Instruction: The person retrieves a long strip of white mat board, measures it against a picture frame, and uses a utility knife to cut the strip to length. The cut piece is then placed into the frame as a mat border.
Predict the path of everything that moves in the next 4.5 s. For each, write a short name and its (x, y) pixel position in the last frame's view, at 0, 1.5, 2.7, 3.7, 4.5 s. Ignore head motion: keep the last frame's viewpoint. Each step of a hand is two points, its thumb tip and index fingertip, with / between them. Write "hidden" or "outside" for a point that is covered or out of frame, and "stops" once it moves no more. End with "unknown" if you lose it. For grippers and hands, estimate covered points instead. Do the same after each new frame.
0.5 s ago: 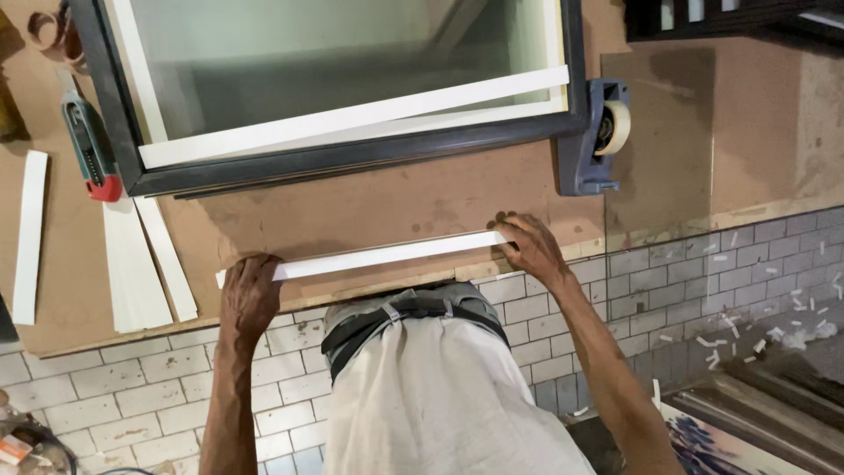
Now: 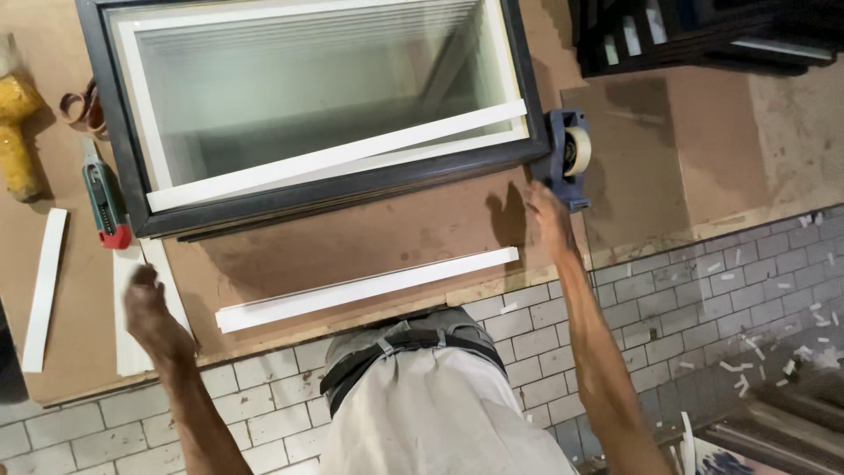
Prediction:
black picture frame with glass: (316, 90) (324, 178) (339, 169) stops
long white mat board strip: (338, 154) (353, 243) (347, 182) (337, 80) (288, 89)
left hand: (161, 276)/(155, 253) (129, 299)/(162, 279) (239, 178)/(225, 152) (210, 104)/(178, 91) (370, 318)/(369, 296)
right hand: (527, 188)/(521, 171) (564, 214)/(540, 198) (485, 153)/(505, 113) (503, 78)/(514, 52) (513, 281)/(513, 260)

